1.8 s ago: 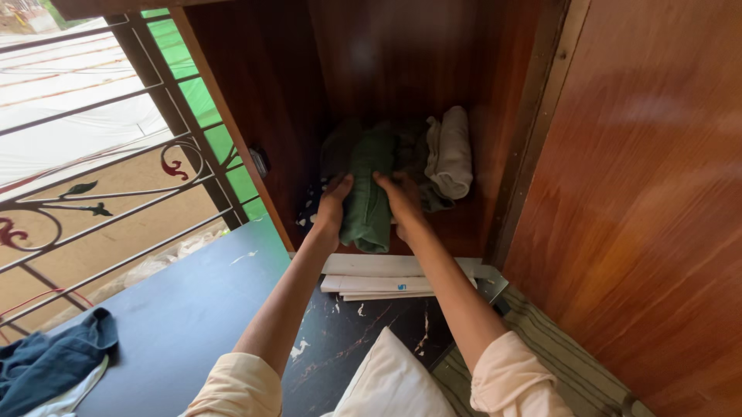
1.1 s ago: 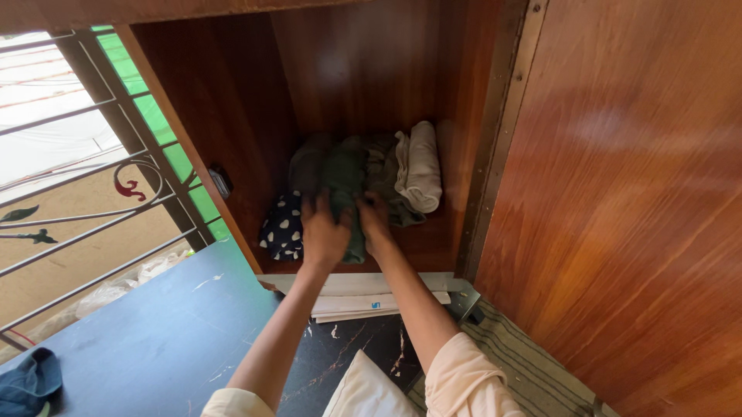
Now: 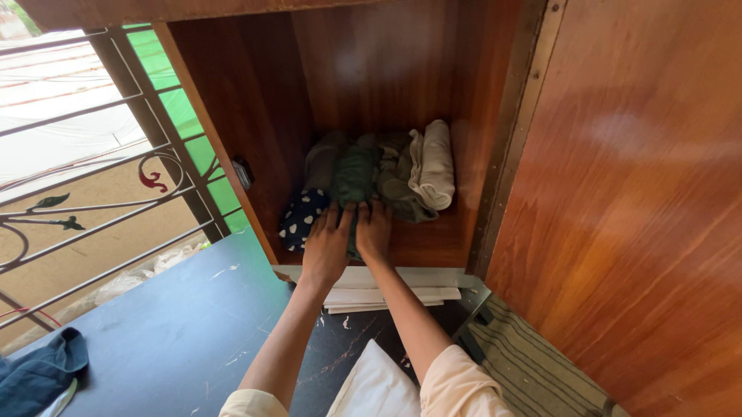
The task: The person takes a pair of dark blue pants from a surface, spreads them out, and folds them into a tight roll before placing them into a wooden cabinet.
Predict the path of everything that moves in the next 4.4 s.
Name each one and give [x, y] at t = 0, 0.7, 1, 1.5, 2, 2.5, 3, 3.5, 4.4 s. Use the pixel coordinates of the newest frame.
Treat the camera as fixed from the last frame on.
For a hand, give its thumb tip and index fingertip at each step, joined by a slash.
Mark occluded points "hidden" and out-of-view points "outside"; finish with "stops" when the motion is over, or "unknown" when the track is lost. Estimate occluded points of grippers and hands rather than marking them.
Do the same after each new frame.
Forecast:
rolled green garment: [355, 189] [346, 194] [328, 233] stops
dark blue pants: [39, 373] [39, 373] [39, 373] [39, 373] [39, 373] [39, 373] [39, 373] [39, 373] outside
left hand: [340, 245]/[348, 202] [324, 243]/[334, 201] [285, 260]/[283, 238] [167, 324]/[168, 301] [70, 396]/[83, 362] outside outside outside outside
right hand: [364, 205]/[369, 199] [346, 212]/[353, 200] [285, 224]/[283, 223] [148, 293]/[150, 288] [85, 353]/[86, 347] outside/[114, 416] outside outside outside

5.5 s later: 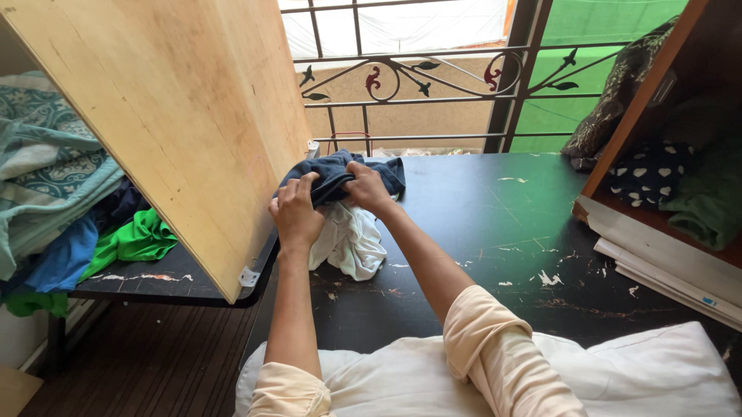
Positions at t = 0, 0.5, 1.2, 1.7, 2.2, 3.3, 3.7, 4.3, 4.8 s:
dark blue pants: [333, 176] [330, 172] [361, 146] [413, 136] [487, 138] [459, 242] [454, 253] [461, 265] [458, 271]
left hand: [311, 208]/[315, 175] [320, 204]/[298, 173] [332, 184]/[319, 166] [350, 148]/[348, 128] [396, 129]/[407, 94] [409, 247]/[424, 232] [400, 263]/[412, 243] [391, 251]/[403, 231] [398, 254]/[406, 251]
right hand: [344, 184]/[347, 176] [345, 165]/[343, 163] [385, 122]/[383, 115] [452, 107]/[459, 103] [534, 99]/[542, 106] [481, 218]/[486, 202] [491, 230]/[491, 218] [483, 223]/[493, 216] [493, 212]/[503, 212]

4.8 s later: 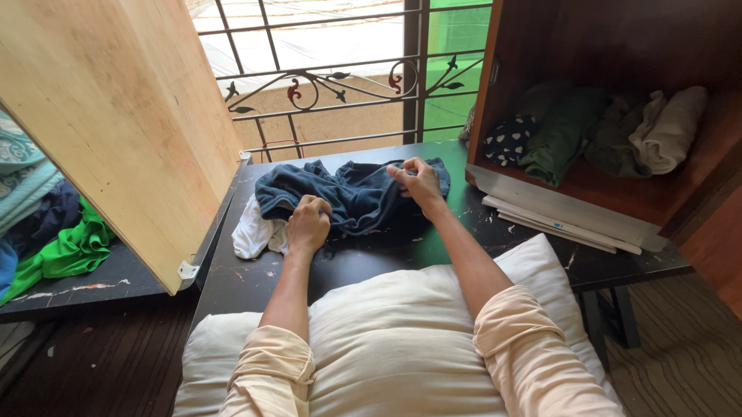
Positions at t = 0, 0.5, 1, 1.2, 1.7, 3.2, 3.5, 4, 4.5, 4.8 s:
left hand: [323, 213]/[329, 211] [281, 209]/[273, 202] [277, 215]/[250, 214] [281, 206]/[261, 208] [279, 201]/[271, 200] [275, 207]/[264, 189] [291, 201]/[281, 202] [285, 217]/[281, 210] [298, 217]/[287, 206] [295, 210]/[287, 199]
right hand: [391, 171]/[401, 172] [407, 190]/[412, 171] [415, 211]/[438, 190] [417, 209]/[442, 188] [414, 220]/[436, 207] [424, 179]/[451, 165] [420, 192]/[435, 178] [428, 181]/[439, 170] [411, 189]/[431, 177] [426, 193]/[438, 168]

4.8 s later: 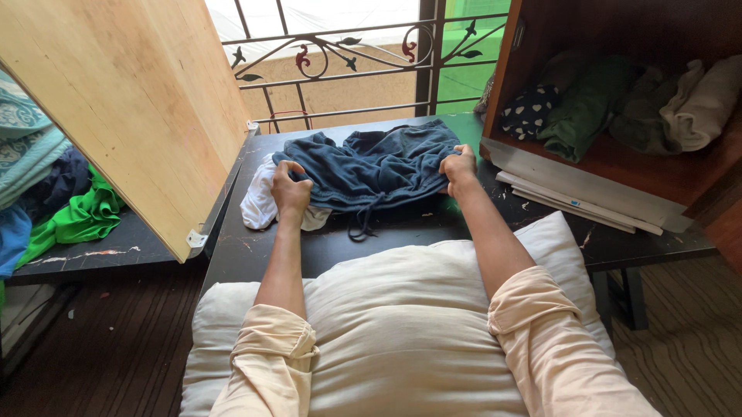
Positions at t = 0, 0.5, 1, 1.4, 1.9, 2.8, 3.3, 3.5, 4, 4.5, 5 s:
dark blue pants: [366, 168] [369, 172] [372, 171] [377, 177] [377, 181] [368, 160] [367, 157] [367, 157] [372, 139] [384, 121] [391, 97]
left hand: [306, 183]/[299, 172] [311, 172]/[301, 148] [329, 170]/[342, 127] [356, 171]/[376, 131] [368, 165]/[369, 143] [336, 133]/[327, 131] [330, 132]/[323, 133] [328, 131]/[320, 130] [348, 140]/[334, 108] [345, 84]/[335, 76] [344, 46]/[332, 43]
right hand: [441, 169]/[455, 144] [427, 153]/[442, 137] [403, 149]/[405, 132] [386, 158]/[379, 141] [381, 160]/[373, 150] [413, 166]/[415, 152] [402, 156]/[404, 148] [406, 144]/[405, 129] [405, 130]/[422, 89] [419, 71]/[444, 34] [435, 29]/[441, 3]

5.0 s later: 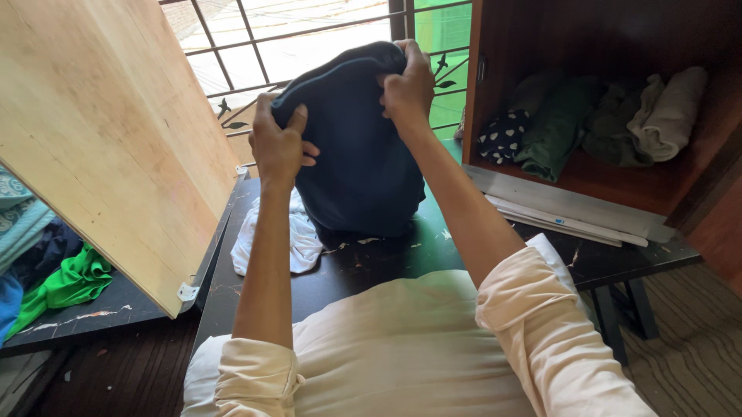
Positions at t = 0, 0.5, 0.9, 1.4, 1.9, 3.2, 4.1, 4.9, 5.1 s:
dark blue pants: [354, 145] [354, 179] [353, 139] [358, 202] [362, 218] [366, 228] stops
left hand: [303, 106]/[292, 103] [306, 125]/[295, 109] [312, 158]/[306, 142] [325, 223]/[328, 210] [339, 243]/[340, 240] [392, 260]/[375, 266] [391, 263]/[389, 257] [411, 258]/[393, 248] [412, 252]/[389, 248]
right hand: [387, 82]/[389, 60] [372, 96]/[378, 69] [387, 110]/[385, 115] [388, 182]/[392, 188] [397, 241]/[401, 237] [405, 199]/[422, 184] [414, 184]/[412, 168] [405, 213]/[411, 194] [402, 207]/[410, 183]

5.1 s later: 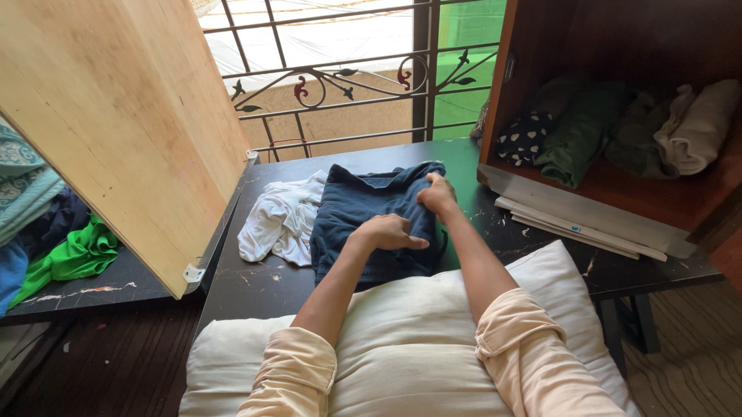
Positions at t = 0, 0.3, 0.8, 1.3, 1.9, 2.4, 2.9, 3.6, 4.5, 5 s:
dark blue pants: [377, 214] [368, 214] [366, 227] [367, 228] [372, 222] [372, 210] [366, 209] [361, 197] [355, 192] [348, 189]
left hand: [428, 247]/[403, 241] [413, 225]/[396, 227] [374, 205]/[375, 211] [362, 212]/[364, 197] [354, 207]/[351, 181] [376, 234]/[383, 201] [372, 224]/[371, 216] [366, 229]/[375, 191] [372, 244]/[380, 196] [357, 237]/[365, 199]
right hand: [418, 199]/[428, 175] [390, 190]/[388, 156] [369, 194]/[364, 182] [379, 235]/[373, 214] [399, 224]/[393, 197] [402, 199]/[399, 183] [380, 198]/[375, 189] [388, 223]/[376, 212] [391, 209]/[401, 185] [382, 223]/[380, 196]

